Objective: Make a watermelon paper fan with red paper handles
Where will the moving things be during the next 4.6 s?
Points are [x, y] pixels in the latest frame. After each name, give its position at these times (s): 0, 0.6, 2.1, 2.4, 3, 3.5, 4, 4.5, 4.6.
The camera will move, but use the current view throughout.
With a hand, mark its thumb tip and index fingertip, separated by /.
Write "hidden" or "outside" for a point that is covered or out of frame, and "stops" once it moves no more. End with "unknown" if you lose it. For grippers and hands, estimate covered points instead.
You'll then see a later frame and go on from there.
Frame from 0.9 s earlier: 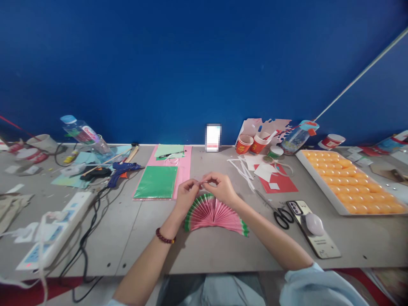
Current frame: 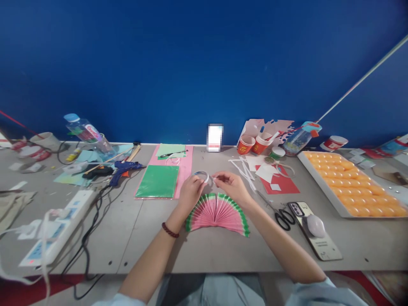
left hand: [205, 183]/[204, 185] [211, 193]/[210, 194] [212, 193]/[209, 196] [211, 194]/[209, 198] [211, 196]/[209, 199] [211, 202]/[210, 203] [213, 203]/[213, 206] [214, 206]/[216, 208] [214, 207]/[217, 209]
right hand: [215, 181]/[213, 177] [216, 187]/[215, 189] [215, 190]/[216, 191] [215, 190]/[215, 191] [215, 191]/[215, 192] [215, 194]/[213, 196] stops

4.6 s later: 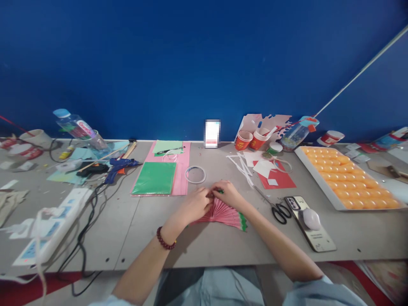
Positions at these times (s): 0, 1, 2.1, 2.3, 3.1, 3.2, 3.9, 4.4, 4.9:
left hand: [212, 203]/[214, 204] [208, 205]/[213, 205] [206, 210]/[209, 213] [206, 209]/[211, 209] [209, 210]/[214, 206] [208, 210]/[213, 207] [206, 210]/[211, 208] stops

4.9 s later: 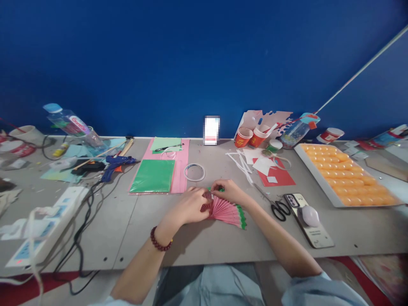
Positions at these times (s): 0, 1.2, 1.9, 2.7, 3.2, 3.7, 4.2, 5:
left hand: [207, 209]/[209, 208] [206, 208]/[209, 207] [206, 208]/[209, 208] [207, 191]/[208, 189] [212, 192]/[206, 194] [210, 188]/[207, 193] [207, 184]/[206, 188] [207, 185]/[207, 189]

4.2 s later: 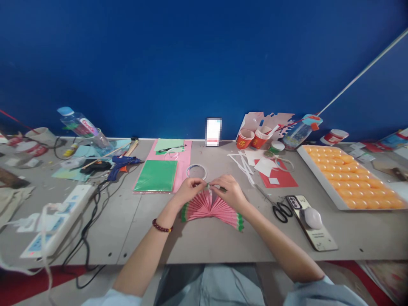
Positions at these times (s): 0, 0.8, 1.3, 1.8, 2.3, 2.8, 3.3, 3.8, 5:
right hand: [211, 187]/[210, 187] [212, 188]/[210, 188] [213, 187]/[211, 189] [211, 187]/[210, 184] [215, 188]/[209, 184] [212, 185]/[211, 186] [213, 186]/[212, 188] [214, 187]/[212, 188] [219, 179]/[216, 180]

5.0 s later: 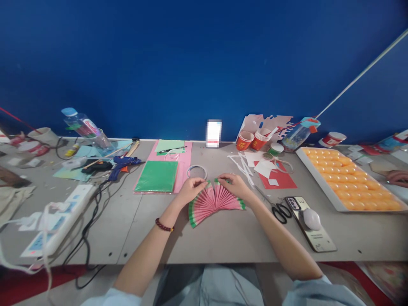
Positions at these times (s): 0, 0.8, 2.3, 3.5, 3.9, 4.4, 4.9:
pink and green pleated paper fan: [214, 197] [213, 201] [211, 201] [208, 185] [208, 185] [207, 183] [208, 176]
left hand: [209, 183]/[208, 187] [211, 185]/[211, 188] [211, 184]/[212, 186] [201, 173]/[200, 177] [200, 173]/[200, 176] [202, 176]/[198, 174] [199, 173]/[194, 171]
right hand: [219, 180]/[216, 181] [216, 183]/[215, 186] [214, 184]/[212, 185] [212, 189]/[206, 180] [210, 189]/[205, 181] [208, 192]/[204, 181] [223, 177]/[227, 170]

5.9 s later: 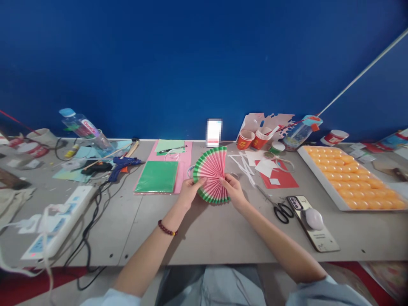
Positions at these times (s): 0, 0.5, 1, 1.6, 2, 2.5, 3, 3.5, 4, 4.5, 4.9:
pink and green pleated paper fan: [211, 176] [212, 176] [208, 178] [212, 180] [211, 182] [214, 180] [217, 181] [214, 180] [208, 180] [215, 170] [214, 168]
left hand: [207, 178]/[206, 182] [204, 176]/[204, 181] [208, 182]/[205, 179] [202, 176]/[202, 176] [199, 174]/[197, 169] [204, 178]/[204, 173] [205, 179]/[207, 178] [203, 177]/[202, 177] [197, 172]/[191, 168] [200, 174]/[202, 171] [200, 174]/[199, 173]
right hand: [222, 178]/[218, 177] [222, 178]/[218, 177] [219, 181]/[215, 180] [217, 183]/[218, 176] [217, 185]/[218, 177] [221, 182]/[221, 174] [224, 181]/[223, 173] [221, 182]/[220, 173] [218, 184]/[215, 181] [218, 181]/[218, 178] [223, 178]/[225, 170]

